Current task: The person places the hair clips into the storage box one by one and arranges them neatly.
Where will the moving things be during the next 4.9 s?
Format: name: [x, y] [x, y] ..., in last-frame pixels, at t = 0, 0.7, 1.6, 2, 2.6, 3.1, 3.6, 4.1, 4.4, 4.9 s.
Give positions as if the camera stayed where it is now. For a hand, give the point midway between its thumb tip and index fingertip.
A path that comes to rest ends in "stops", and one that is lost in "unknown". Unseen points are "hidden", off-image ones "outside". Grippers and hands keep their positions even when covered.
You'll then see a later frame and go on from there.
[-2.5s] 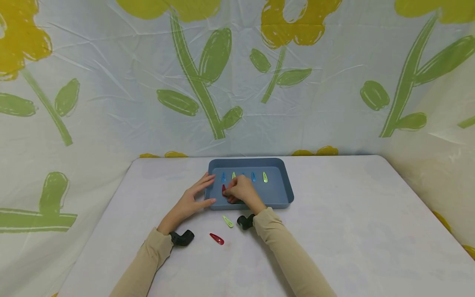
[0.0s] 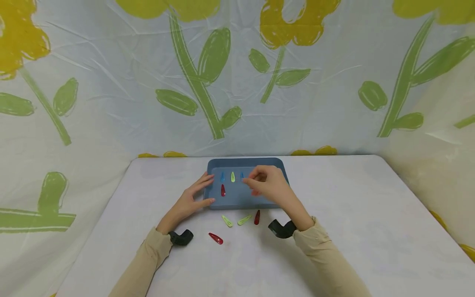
red hair clip: [257, 217] [257, 217] [258, 215] [256, 216] [259, 216] [262, 218] [260, 219] [254, 215] [249, 205] [246, 193]
right hand: [247, 185] [260, 215] [260, 225] [263, 228] [262, 227] [264, 228] [263, 229] [259, 224] [253, 214] [247, 198]

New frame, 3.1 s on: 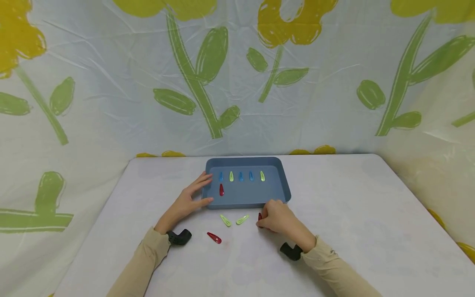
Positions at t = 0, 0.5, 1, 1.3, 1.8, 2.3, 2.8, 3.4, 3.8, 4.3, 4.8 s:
red hair clip: [260, 218] [258, 218] [252, 214] [247, 204] [244, 192] [236, 183] [234, 177] [233, 178] [235, 179] [235, 184] [233, 189]
right hand: [262, 227] [261, 228] [257, 223] [251, 214] [245, 198] [236, 187] [234, 179] [234, 175] [236, 177] [235, 184] [233, 188]

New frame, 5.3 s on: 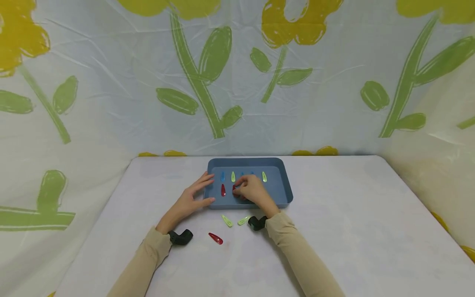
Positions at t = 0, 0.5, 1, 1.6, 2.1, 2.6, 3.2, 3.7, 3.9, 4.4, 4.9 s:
red hair clip: [216, 238] [216, 238] [216, 238] [216, 238] [216, 238] [216, 238] [213, 239] [210, 236] [211, 228] [220, 196] [237, 172]
right hand: [234, 189] [235, 191] [237, 194] [237, 189] [223, 216] [214, 237] [214, 243] [214, 241] [214, 233] [223, 203] [238, 177]

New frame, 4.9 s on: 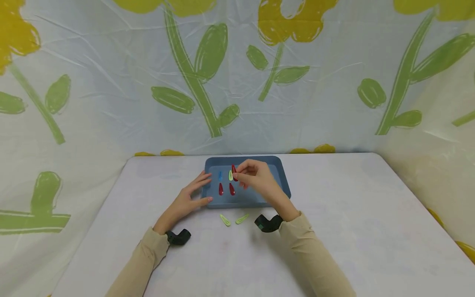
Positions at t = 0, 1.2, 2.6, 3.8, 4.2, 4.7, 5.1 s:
red hair clip: [234, 172] [241, 182] [241, 187] stops
right hand: [235, 176] [243, 185] [243, 189] [244, 183] [240, 204] [238, 222] [242, 231]

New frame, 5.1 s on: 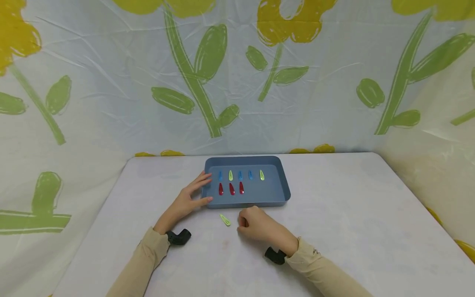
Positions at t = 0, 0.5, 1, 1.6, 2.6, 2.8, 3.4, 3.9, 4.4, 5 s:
light green hair clip: [242, 220] [243, 221] hidden hidden [242, 218] [240, 209] [244, 179] [251, 166] [253, 174] [252, 186]
right hand: [242, 230] [242, 228] [244, 228] [245, 234] [248, 219] [247, 211] [247, 183] [252, 168] [253, 172] [253, 184]

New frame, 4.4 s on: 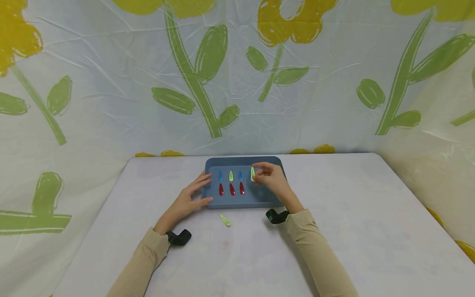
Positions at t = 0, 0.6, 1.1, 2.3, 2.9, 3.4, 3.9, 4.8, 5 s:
light green hair clip: [253, 174] [252, 186] stops
right hand: [254, 172] [253, 184] [253, 186] [254, 187] [255, 182] [244, 180] [227, 202] [227, 233] [225, 234]

